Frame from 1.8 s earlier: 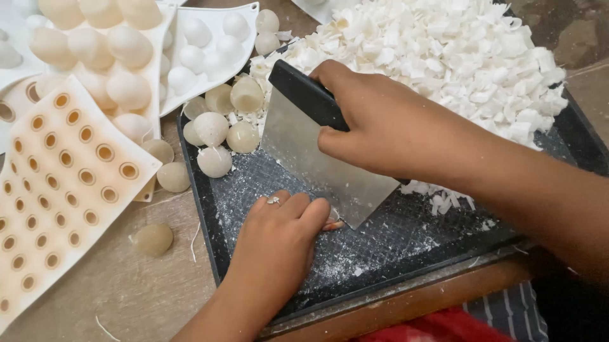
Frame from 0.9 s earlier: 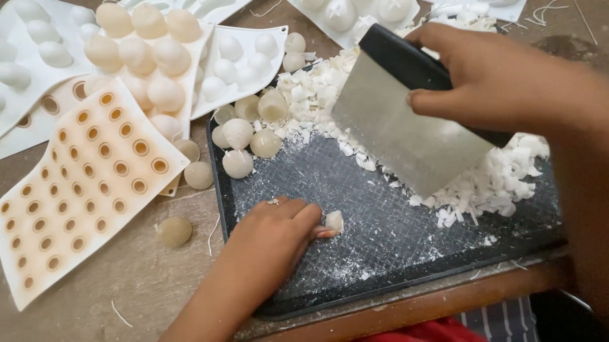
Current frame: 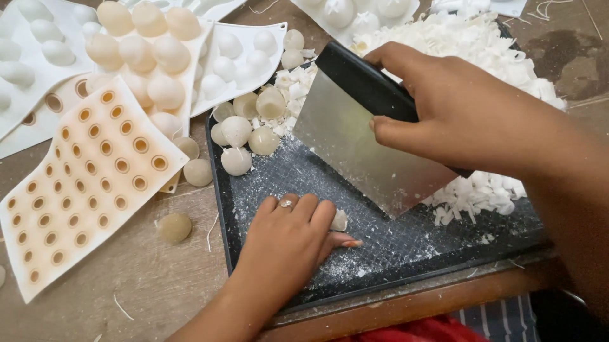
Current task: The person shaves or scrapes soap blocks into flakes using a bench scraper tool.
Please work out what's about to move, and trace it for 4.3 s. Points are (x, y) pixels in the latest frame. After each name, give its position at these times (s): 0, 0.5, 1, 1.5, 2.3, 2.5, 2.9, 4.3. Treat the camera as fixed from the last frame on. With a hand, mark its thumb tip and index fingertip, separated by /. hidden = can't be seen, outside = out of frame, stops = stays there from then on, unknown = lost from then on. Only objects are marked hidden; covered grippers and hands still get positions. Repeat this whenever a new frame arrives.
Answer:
metal bench scraper with black handle: (383, 128) (386, 125) (362, 157) (364, 159) (364, 157) (362, 157) (344, 165) (360, 151)
left hand: (351, 237)/(321, 225) (347, 225)/(324, 212) (341, 223)/(319, 219) (336, 226)/(325, 222) (335, 227)/(326, 224) stops
right hand: (379, 128)/(377, 71) (380, 124)/(382, 63) (358, 156)/(349, 94) (364, 156)/(354, 103) (358, 160)/(354, 100) (361, 159)/(358, 98) (348, 182)/(341, 115) (359, 157)/(358, 92)

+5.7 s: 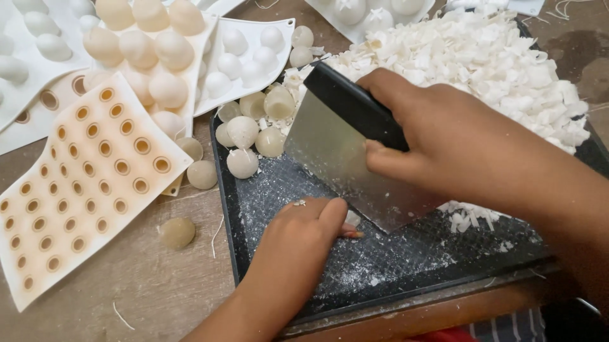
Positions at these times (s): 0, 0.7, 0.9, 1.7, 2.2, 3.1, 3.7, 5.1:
metal bench scraper with black handle: (366, 147) (362, 158) (361, 160) (343, 169) (414, 134) (410, 131) (370, 174) (456, 90)
left hand: (344, 232)/(337, 230) (346, 232)/(335, 231) (343, 231)/(333, 230) (344, 229)/(337, 226) (347, 233)/(332, 232) (349, 232)/(329, 229) (352, 232)/(335, 228) (350, 257)/(329, 245)
right hand: (365, 154)/(368, 92) (358, 168)/(359, 109) (357, 171)/(359, 113) (347, 173)/(337, 138) (410, 134)/(419, 90) (402, 150)/(402, 84) (370, 188)/(363, 127) (465, 87)/(477, 40)

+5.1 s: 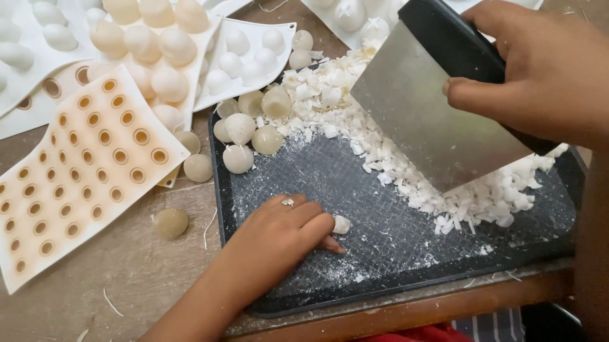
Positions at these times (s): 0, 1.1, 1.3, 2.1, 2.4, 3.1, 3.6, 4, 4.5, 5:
metal bench scraper with black handle: (447, 95) (395, 125) (364, 157) (353, 162) (325, 161) (353, 153) (347, 154) (340, 156) (334, 161) (405, 135)
small white soap piece: (341, 224) (328, 206) (330, 206) (336, 205) (335, 205) (336, 206) (334, 207) (335, 206) (334, 205) (323, 214)
left hand: (337, 250)/(318, 238) (330, 217)/(313, 207) (328, 218)/(311, 211) (338, 217)/(315, 214) (335, 215)/(316, 213) (339, 217)/(314, 211) (330, 217)/(316, 213) (328, 217)/(319, 214) (330, 216)/(319, 212) (327, 230)/(304, 215)
right hand: (456, 93)/(470, 48) (391, 130)/(402, 78) (364, 160)/(367, 107) (350, 165)/(356, 126) (339, 167)/(338, 135) (354, 156)/(360, 112) (352, 151)/(350, 107) (342, 150)/(339, 106) (334, 155)/(337, 119) (402, 136)/(416, 90)

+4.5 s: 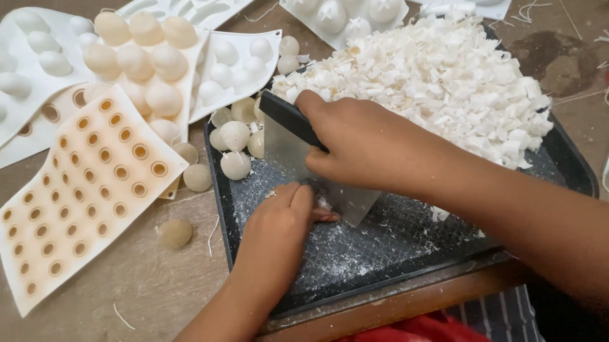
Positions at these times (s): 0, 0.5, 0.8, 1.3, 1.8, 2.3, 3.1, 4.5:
metal bench scraper with black handle: (319, 160) (385, 129) (367, 139) (346, 158) (342, 160) (354, 158) (348, 158) (347, 160)
small white soap piece: (324, 203) (313, 213) (312, 212) (329, 214) stops
left hand: (320, 214)/(309, 211) (318, 228)/(295, 215) (315, 222)/(293, 217) (332, 224)/(312, 223) (330, 226)/(316, 222) (321, 228)/(318, 225) (330, 222)/(313, 223) (330, 222)/(315, 223)
right hand: (318, 154)/(318, 119) (381, 129)/(391, 84) (366, 143)/(371, 97) (351, 164)/(350, 114) (345, 166)/(353, 119) (359, 160)/(366, 118) (348, 163)/(360, 118) (353, 170)/(366, 121)

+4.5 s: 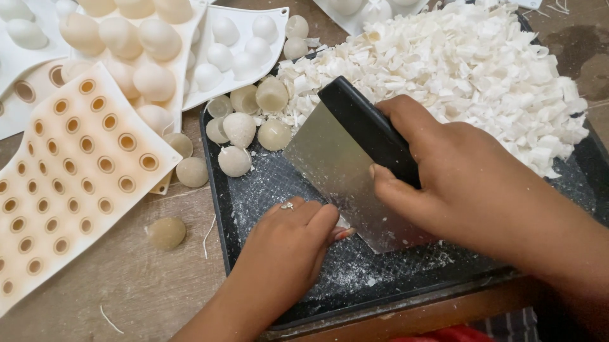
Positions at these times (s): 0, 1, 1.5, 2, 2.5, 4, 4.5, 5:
metal bench scraper with black handle: (364, 166) (362, 164) (350, 164) (374, 156) (499, 65) (349, 173) (342, 174) (357, 171)
left hand: (342, 233)/(326, 233) (330, 235)/(329, 234) (323, 239)/(335, 228) (333, 241)/(323, 238) (339, 242)/(311, 235) (323, 239)/(319, 230) (329, 237)/(325, 228) (326, 239)/(316, 232)
right hand: (370, 178)/(385, 125) (366, 178)/(383, 122) (356, 174)/(363, 112) (367, 159)/(381, 123) (510, 48)/outside (360, 184)/(372, 135) (344, 179)/(349, 128) (354, 169)/(356, 126)

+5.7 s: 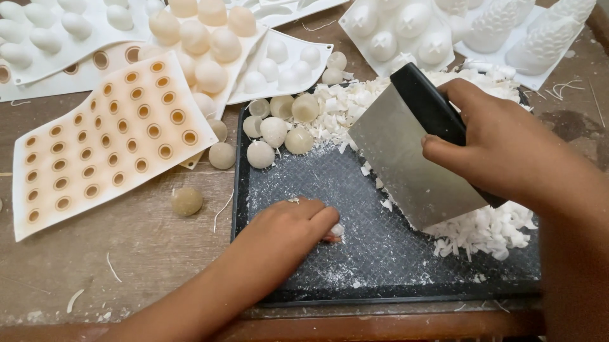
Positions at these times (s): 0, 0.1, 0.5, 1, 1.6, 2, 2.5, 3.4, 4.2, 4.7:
metal bench scraper with black handle: (422, 149) (421, 150) (416, 152) (416, 144) (376, 174) (377, 174) (376, 174) (372, 176) (414, 164) (471, 143)
small white soap piece: (337, 230) (337, 230) (330, 230) (342, 222) (349, 223) (350, 224) (351, 226) hidden (350, 230) (346, 231)
left hand: (333, 241)/(323, 231) (334, 240)/(327, 225) (337, 244)/(315, 227) (342, 240)/(320, 215) (340, 233)/(331, 225) (343, 233)/(333, 226) (332, 232)/(336, 226) (344, 237)/(339, 231) (338, 239)/(337, 228) (342, 245)/(324, 229)
right hand: (432, 149)/(449, 122) (431, 149)/(448, 124) (425, 154)/(438, 122) (426, 148)/(443, 109) (384, 179)/(394, 142) (388, 176)/(394, 134) (380, 176)/(392, 140) (370, 172)/(378, 138) (417, 160)/(423, 129) (473, 138)/(491, 114)

